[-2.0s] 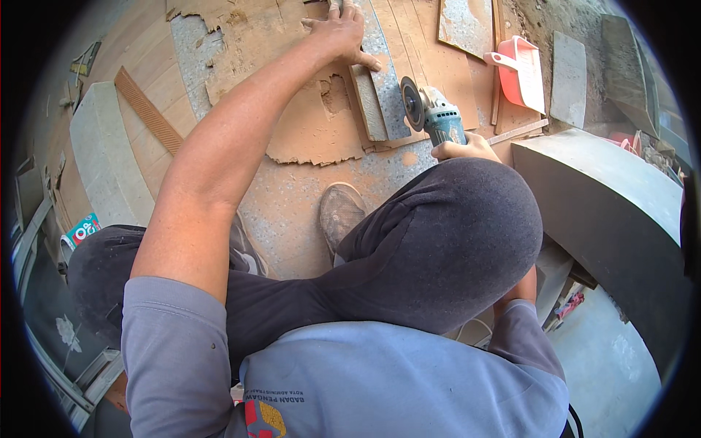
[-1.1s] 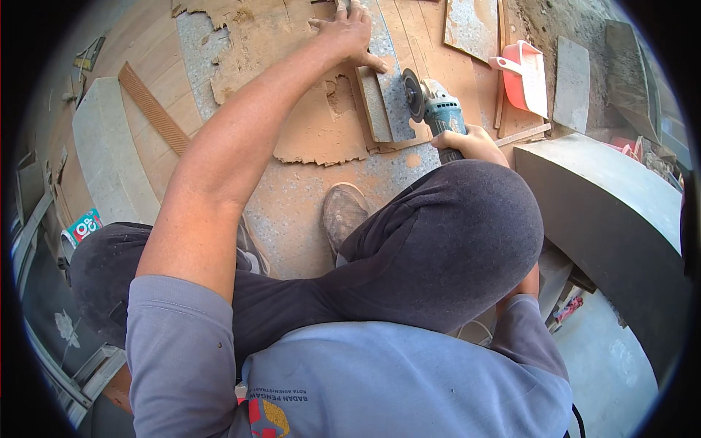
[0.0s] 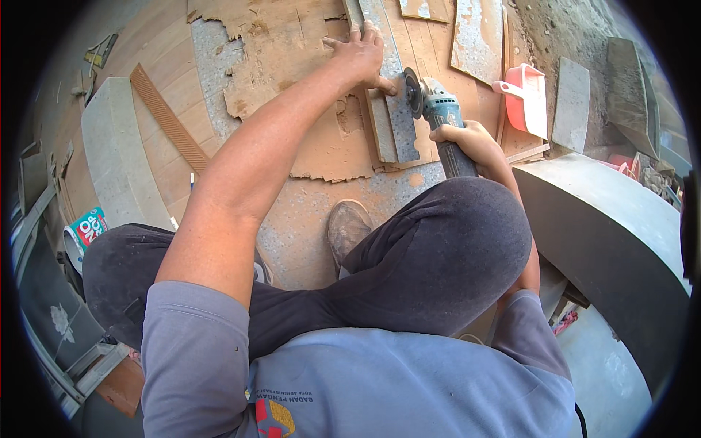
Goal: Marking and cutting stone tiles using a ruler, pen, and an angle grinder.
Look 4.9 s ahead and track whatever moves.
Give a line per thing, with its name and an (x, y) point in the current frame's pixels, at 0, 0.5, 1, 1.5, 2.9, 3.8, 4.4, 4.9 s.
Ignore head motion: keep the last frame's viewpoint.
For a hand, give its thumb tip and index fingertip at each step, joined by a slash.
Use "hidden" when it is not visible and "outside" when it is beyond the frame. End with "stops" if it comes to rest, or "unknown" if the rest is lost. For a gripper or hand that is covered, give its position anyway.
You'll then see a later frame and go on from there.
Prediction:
teal and black angle grinder: (445, 118) (454, 104) (450, 113) (451, 104) (452, 107) (449, 103) (443, 76) (435, 49)
right hand: (436, 134)/(443, 141) (446, 115)/(452, 125) (442, 128)/(450, 137) (444, 116)/(453, 128) (445, 119)/(451, 130) (441, 115)/(449, 125) (433, 78)/(442, 90) (423, 52)/(432, 65)

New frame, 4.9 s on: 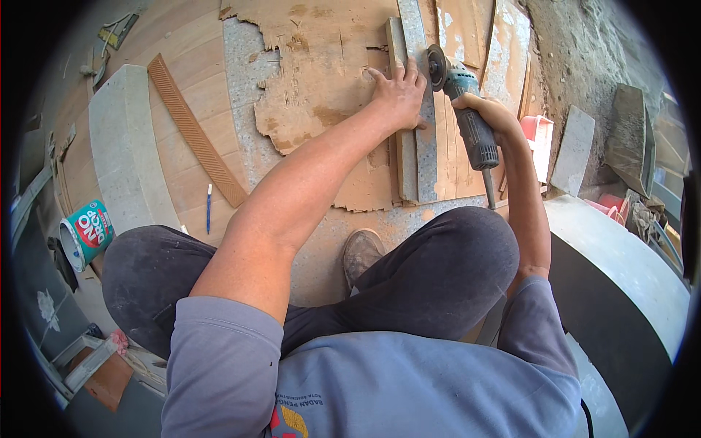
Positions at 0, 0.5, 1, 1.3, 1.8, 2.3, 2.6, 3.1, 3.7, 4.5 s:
teal and black angle grinder: (466, 97) (473, 86) (469, 99) (466, 83) (461, 57) (455, 25) (456, 20) (454, 33) (460, 63) (467, 84)
left hand: (421, 124)/(418, 72) (417, 109)/(417, 70) (414, 104)/(415, 48) (413, 106)/(413, 55) unknown
right hand: (456, 100)/(460, 110) (463, 86)/(467, 98) (458, 102)/(463, 113) (454, 84)/(457, 95) (448, 56)/(452, 67) (442, 21)/(447, 34) (441, 15)/(446, 28) (440, 29)/(446, 41) (449, 62)/(453, 74) (456, 82)/(460, 93)

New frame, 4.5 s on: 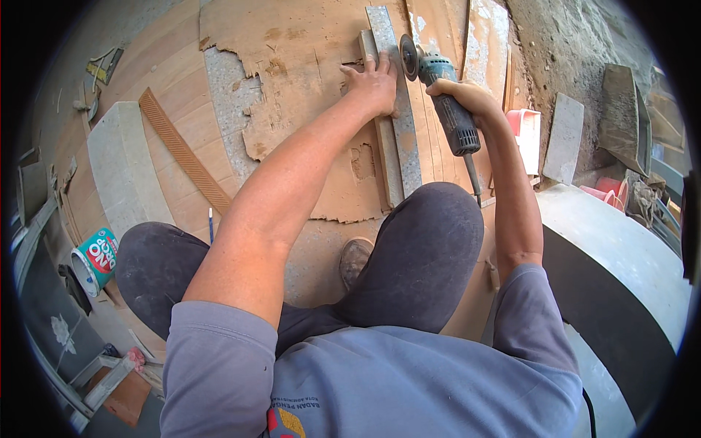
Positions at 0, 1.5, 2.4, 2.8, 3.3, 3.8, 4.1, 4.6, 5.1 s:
teal and black angle grinder: (444, 89) (471, 186) (469, 246) (464, 241) (452, 236) stops
left hand: (394, 116)/(391, 62) (389, 109)/(386, 52) (383, 134)/(417, 127) (398, 166)/(394, 103) (398, 173)/(395, 109) (397, 173)/(395, 109) unknown
right hand: (431, 89)/(438, 98) (463, 203)/(463, 203) (463, 249)/(461, 247) (457, 245)/(456, 243) (446, 245)/(448, 239) stops

